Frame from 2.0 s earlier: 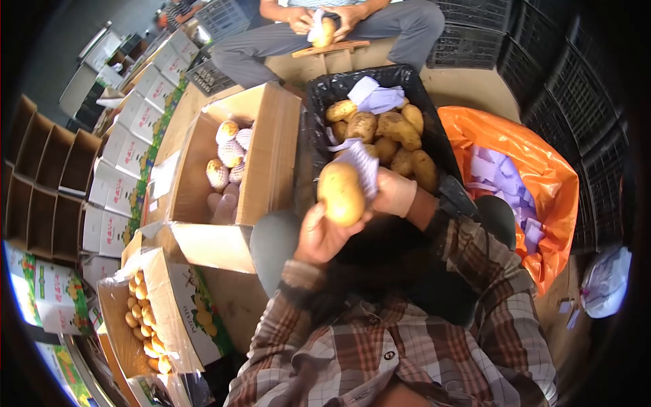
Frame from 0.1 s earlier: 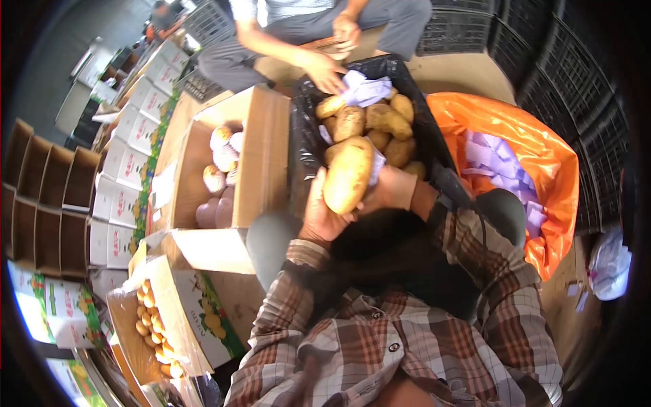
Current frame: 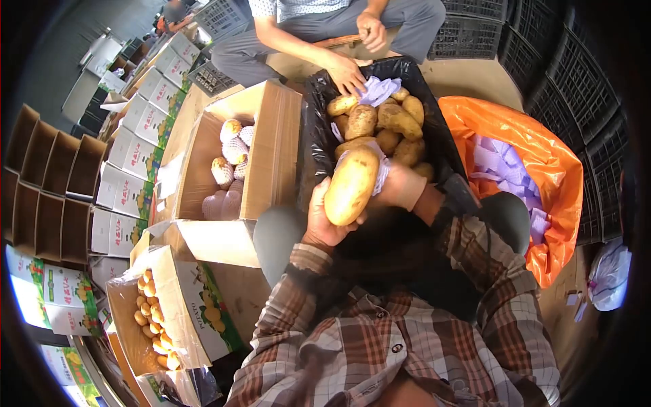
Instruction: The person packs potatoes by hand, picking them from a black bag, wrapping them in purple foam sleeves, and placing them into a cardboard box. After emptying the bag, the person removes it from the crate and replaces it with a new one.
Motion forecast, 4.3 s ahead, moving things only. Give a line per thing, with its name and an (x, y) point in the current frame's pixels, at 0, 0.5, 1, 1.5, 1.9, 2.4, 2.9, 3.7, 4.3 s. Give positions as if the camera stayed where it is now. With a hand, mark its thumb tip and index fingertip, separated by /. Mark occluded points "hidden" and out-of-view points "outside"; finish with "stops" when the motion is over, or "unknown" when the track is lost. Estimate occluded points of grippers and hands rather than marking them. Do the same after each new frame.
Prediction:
long yellow potato: (351, 185) (245, 173) (227, 181) stops
purple foam sleeve: (378, 168) (244, 165) (225, 182) stops
large yellow potato: hidden hidden hidden (397, 203) (401, 188) (385, 137) (353, 171) (226, 150) hidden
purple foam sleeve: (337, 131) (337, 131) (337, 131) (351, 127) (320, 144) (346, 128) (385, 161) (228, 147) hidden
left hand: (324, 176)/(355, 175) (230, 172)/(230, 154) (322, 134)/(327, 131) (347, 121)/(342, 114) (315, 126)/(310, 125) (330, 124)/(329, 125) (315, 172)/(355, 169) (205, 155)/(192, 147) (396, 226)/(402, 198)
right hand: (370, 144)/(344, 159) (333, 204)/(329, 198) (397, 187)/(405, 176) (395, 179)/(400, 178) (398, 168)/(405, 156) (410, 121)/(400, 113) (370, 159)/(362, 148) (497, 147)/(494, 143) (493, 233)/(507, 220)

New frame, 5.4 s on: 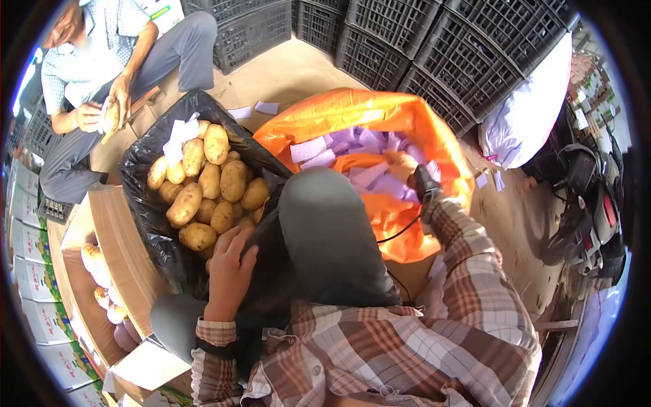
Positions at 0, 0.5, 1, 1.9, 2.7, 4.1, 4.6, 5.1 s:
bunch of purple foam sleeves: hidden (373, 208) (371, 207) (184, 181) (173, 181) stops
small yellow potato: hidden hidden hidden hidden (202, 213) (138, 272) (127, 332) (116, 330)
purple foam sleeve: hidden hidden hidden hidden (163, 226) (131, 258) (126, 330) (116, 331)
purple foam sleeve: hidden hidden hidden hidden hidden hidden (184, 202) (186, 224)
yellow potato: hidden hidden hidden hidden hidden hidden (201, 173) (184, 208)
left hand: (254, 250)/(248, 231) (258, 247)/(254, 231) (263, 250)/(261, 232) (170, 204)/(164, 195) (150, 231)/(149, 235) (163, 261)/(129, 261) (126, 335)/(113, 328) (159, 222)/(149, 218)
right hand: (388, 165)/(384, 153) (375, 227)/(372, 209) (386, 216)/(388, 213) (191, 192)/(179, 144) (220, 218)/(210, 208) (152, 254)/(148, 253) (202, 178)/(195, 165) (168, 218)/(176, 218)

